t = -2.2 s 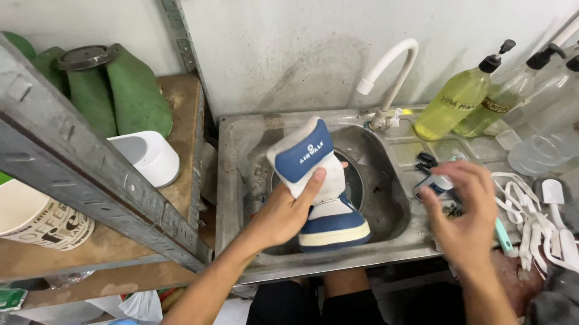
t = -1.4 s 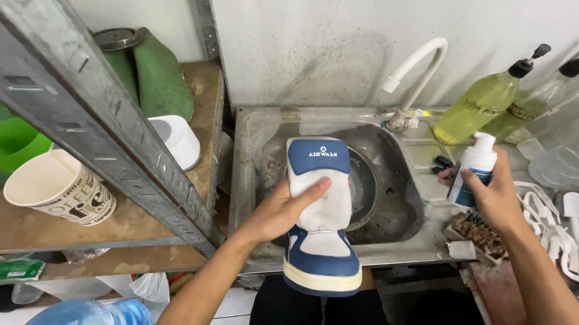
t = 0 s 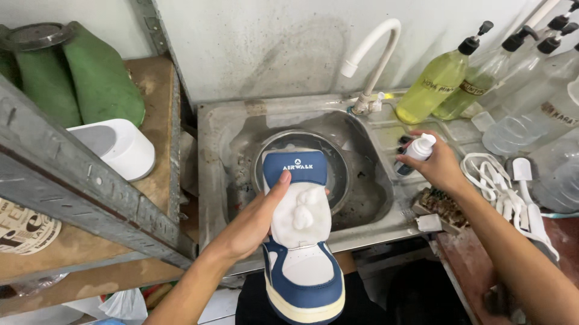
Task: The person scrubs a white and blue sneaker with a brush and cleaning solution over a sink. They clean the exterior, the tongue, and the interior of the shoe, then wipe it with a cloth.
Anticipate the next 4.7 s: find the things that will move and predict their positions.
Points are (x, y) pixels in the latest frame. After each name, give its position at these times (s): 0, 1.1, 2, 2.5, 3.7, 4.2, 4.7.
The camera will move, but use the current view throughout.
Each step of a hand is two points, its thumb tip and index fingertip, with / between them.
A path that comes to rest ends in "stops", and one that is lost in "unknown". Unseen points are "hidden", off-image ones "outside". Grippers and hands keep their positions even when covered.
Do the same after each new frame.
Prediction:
white and blue sneaker: (301, 233) (225, 260) (283, 243) (295, 247) (300, 265) (298, 240) (299, 238)
white long-handled brush with gray bristles: (528, 200) (441, 127) (369, 164) (384, 157) (311, 174) (336, 181) (339, 192)
left hand: (291, 180)/(321, 199) (194, 225)/(210, 228) (291, 177)/(296, 201) (296, 195)/(322, 206) (292, 191)/(332, 216) (276, 191)/(304, 165) (284, 188)/(312, 164)
right hand: (397, 165)/(410, 138) (452, 157)/(449, 136) (359, 166)/(357, 168) (381, 152)/(373, 131) (299, 283)/(291, 264) (324, 285)/(311, 263) (325, 298)/(311, 276)

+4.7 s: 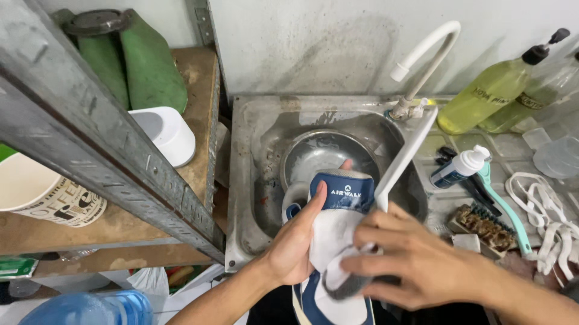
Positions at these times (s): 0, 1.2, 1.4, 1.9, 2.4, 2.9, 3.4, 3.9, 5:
white and blue sneaker: (331, 239) (337, 252) (339, 254) (340, 255) (341, 254) (336, 252) (332, 250) (328, 241) (336, 241)
white long-handled brush with gray bristles: (382, 199) (421, 172) (437, 156) (410, 153) (416, 159) (417, 160) (411, 177) (402, 190) (428, 178)
left hand: (322, 187)/(351, 165) (317, 189)/(343, 165) (317, 192)/(343, 167) (326, 190)/(383, 210) (320, 195)/(377, 210) (318, 194)/(343, 166) (309, 194)/(337, 167) (300, 187)/(337, 166) (308, 207)/(323, 169)
right hand: (354, 305)/(341, 280) (360, 257)/(358, 236) (368, 244)/(370, 213) (351, 247)/(347, 224) (360, 245)/(351, 224) (362, 250)/(353, 223) (370, 262)/(361, 238) (365, 277)/(352, 253) (366, 251)/(365, 223)

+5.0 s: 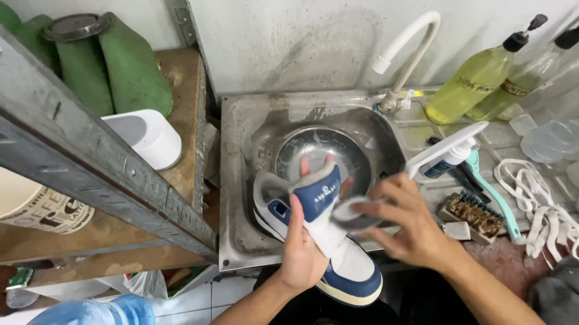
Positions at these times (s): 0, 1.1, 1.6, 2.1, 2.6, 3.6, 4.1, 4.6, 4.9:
white and blue sneaker: (324, 235) (315, 219) (315, 215) (314, 206) (322, 216) (324, 214) (316, 205) (317, 208) (320, 215)
white long-handled brush with gray bristles: (412, 168) (388, 185) (393, 182) (394, 172) (409, 151) (410, 146) (385, 169) (381, 171) (393, 149)
left hand: (294, 202)/(308, 165) (296, 211)/(304, 170) (294, 206)/(299, 167) (291, 195)/(295, 158) (284, 186)/(313, 157) (290, 194)/(296, 154) (280, 186)/(287, 150) (294, 191)/(300, 153) (286, 191)/(290, 152)
right hand: (355, 244)/(352, 216) (336, 271)/(328, 250) (339, 260)/(330, 239) (335, 246)/(331, 227) (346, 219)/(341, 203) (346, 225)/(338, 204) (347, 246)/(333, 226) (341, 249)/(328, 228) (344, 218)/(338, 200)

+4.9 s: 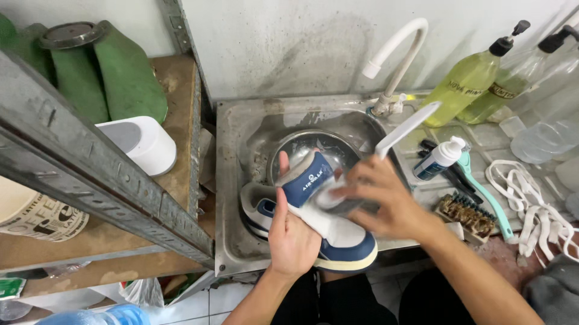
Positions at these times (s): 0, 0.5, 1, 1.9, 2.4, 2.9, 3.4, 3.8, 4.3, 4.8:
white and blue sneaker: (315, 217) (315, 217) (315, 213) (314, 211) (311, 205) (305, 177) (303, 171) (307, 184) (314, 149) (295, 124)
white long-handled brush with gray bristles: (382, 150) (407, 151) (393, 147) (359, 179) stops
gray cloth: (554, 291) (554, 291) (554, 291) (554, 291) outside (550, 196) (336, 171) (333, 203) (351, 221) (517, 259)
left hand: (281, 193)/(285, 155) (275, 194)/(280, 158) (284, 190)/(290, 153) (270, 191)/(278, 156) (266, 180)/(274, 145) (249, 138)/(257, 97) (288, 162)/(285, 115) (274, 165)/(266, 116) (265, 101)/(261, 53) (234, 58)/(241, 14)
right hand: (339, 219)/(332, 202) (353, 218)/(350, 197) (344, 210)/(338, 192) (496, 240)/(504, 216) (564, 218)/(550, 198) outside (314, 207)/(331, 156) (310, 241)/(318, 195) (363, 217)/(345, 196) (515, 238)/(543, 221)

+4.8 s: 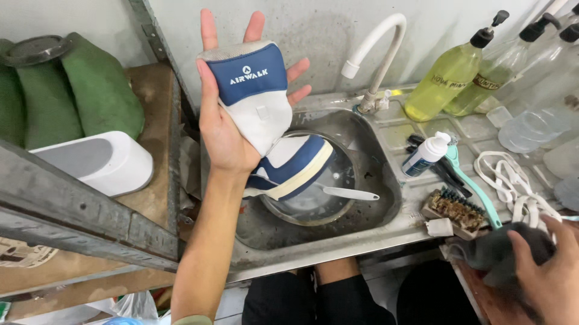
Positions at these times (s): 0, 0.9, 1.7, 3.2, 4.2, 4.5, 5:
white and blue sneaker: (270, 131) (257, 128) (313, 125) (315, 213) stops
small foam pump bottle: (426, 154) (426, 154) (426, 154) (430, 140) (353, 169) (381, 134) (404, 123)
gray cloth: (507, 253) (500, 230) stops
round metal bowl: (306, 179) (315, 168) (336, 159) (322, 154) stops
left hand: (196, 69)/(204, 21) (180, 69)/(190, 20) (279, 62)/(290, 31) (311, 175)/(327, 162) (316, 184)/(321, 172) (313, 189)/(319, 171) (313, 192)/(318, 177)
right hand: (505, 230)/(532, 212) (338, 137)/(340, 138) (354, 139)/(355, 131) (421, 146)/(436, 141) (353, 187)/(336, 154) (373, 155)/(389, 113) (399, 120)/(414, 94)

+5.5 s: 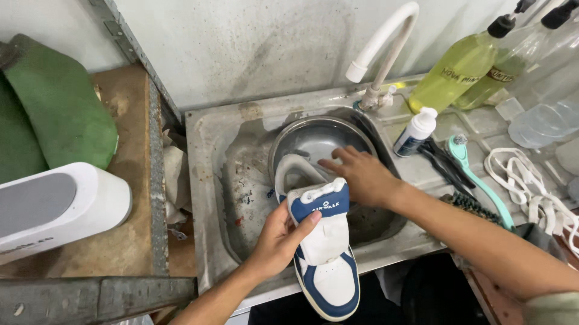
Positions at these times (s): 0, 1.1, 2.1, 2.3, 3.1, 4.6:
white long-handled brush with gray bristles: (333, 173) (410, 112) (521, 150) (546, 158) (386, 171) (392, 161)
left hand: (318, 220)/(322, 199) (317, 221)/(324, 202) (344, 230)/(347, 201) (340, 221)/(345, 193) (323, 225)/(330, 185) (324, 220)/(331, 188)
right hand: (333, 187)/(320, 162) (417, 130)/(415, 128) unknown

